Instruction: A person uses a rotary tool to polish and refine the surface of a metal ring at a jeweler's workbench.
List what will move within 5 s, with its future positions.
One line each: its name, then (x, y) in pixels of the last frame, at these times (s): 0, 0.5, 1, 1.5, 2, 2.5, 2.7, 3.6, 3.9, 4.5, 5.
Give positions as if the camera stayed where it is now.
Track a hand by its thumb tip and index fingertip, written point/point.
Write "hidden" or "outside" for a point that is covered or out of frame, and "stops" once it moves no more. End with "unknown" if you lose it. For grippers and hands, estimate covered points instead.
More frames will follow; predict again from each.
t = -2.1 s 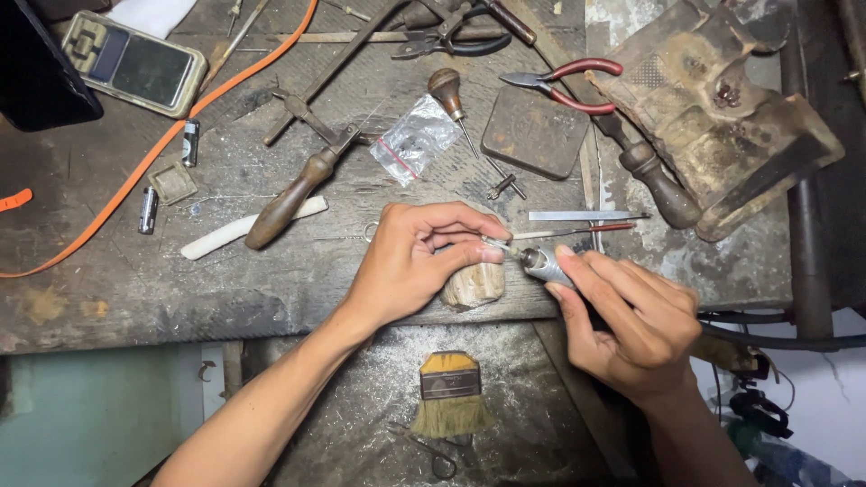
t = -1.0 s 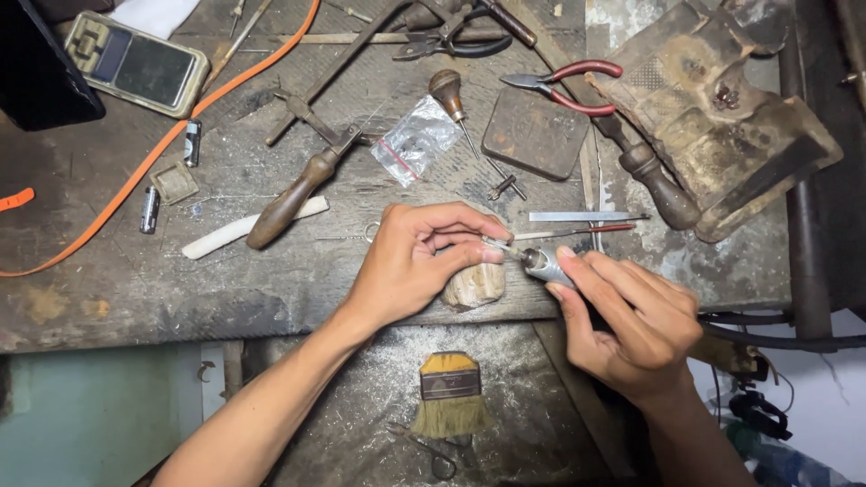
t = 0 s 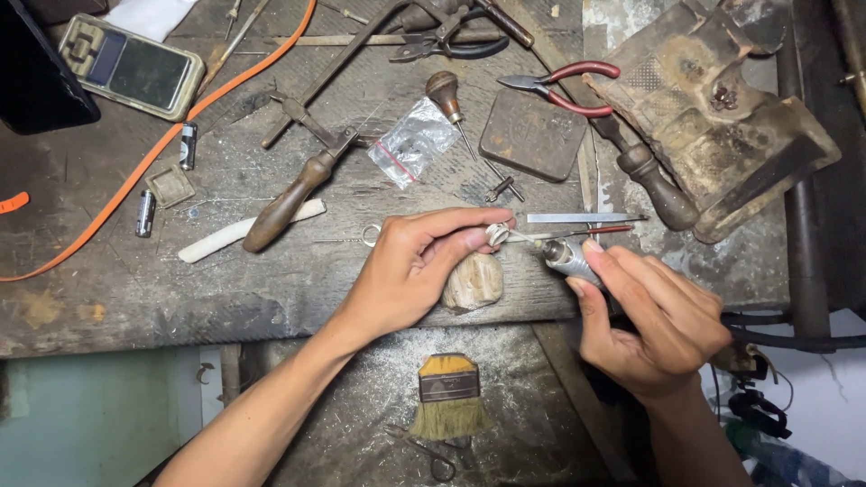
silver metal ring: (497, 235) (491, 244) (490, 245) (490, 245) (493, 252) stops
rotary tool with silver handpiece: (574, 262) (571, 264) (570, 267) (565, 269) (556, 272) (549, 274) (549, 274) (548, 275) (546, 274) (562, 274) (545, 274)
left hand: (488, 244)/(508, 219) (498, 255)/(507, 231) (499, 252)/(510, 238) (497, 258)/(504, 234) (502, 263)/(506, 243) stops
right hand: (579, 270)/(587, 248) (576, 271)/(586, 250) (575, 275)/(584, 253) (571, 275)/(578, 254) (563, 280)/(567, 258) (555, 282)/(558, 261) (554, 281)/(558, 262) (555, 281)/(558, 263) (555, 282)/(557, 261) (567, 284)/(573, 261) (551, 281)/(555, 261)

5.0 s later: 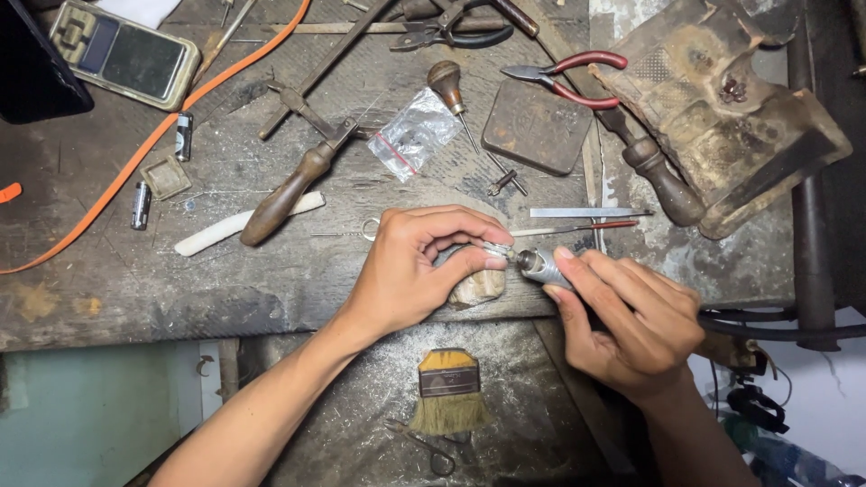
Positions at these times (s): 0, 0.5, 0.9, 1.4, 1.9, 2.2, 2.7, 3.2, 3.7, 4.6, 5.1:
rotary tool with silver handpiece: (548, 269) (548, 269) (548, 270) (549, 269) (560, 272) (552, 270) (551, 270) (551, 271) (567, 271) (552, 273) (551, 273)
right hand: (554, 276)/(559, 255) (554, 277)/(558, 257) (554, 277)/(558, 256) (554, 276)/(559, 256) (570, 281)/(573, 258) (558, 278)/(562, 258) (559, 277)/(562, 257) (559, 276)/(561, 258) (571, 284)/(579, 259) (559, 278)/(564, 259) (560, 277)/(563, 259)

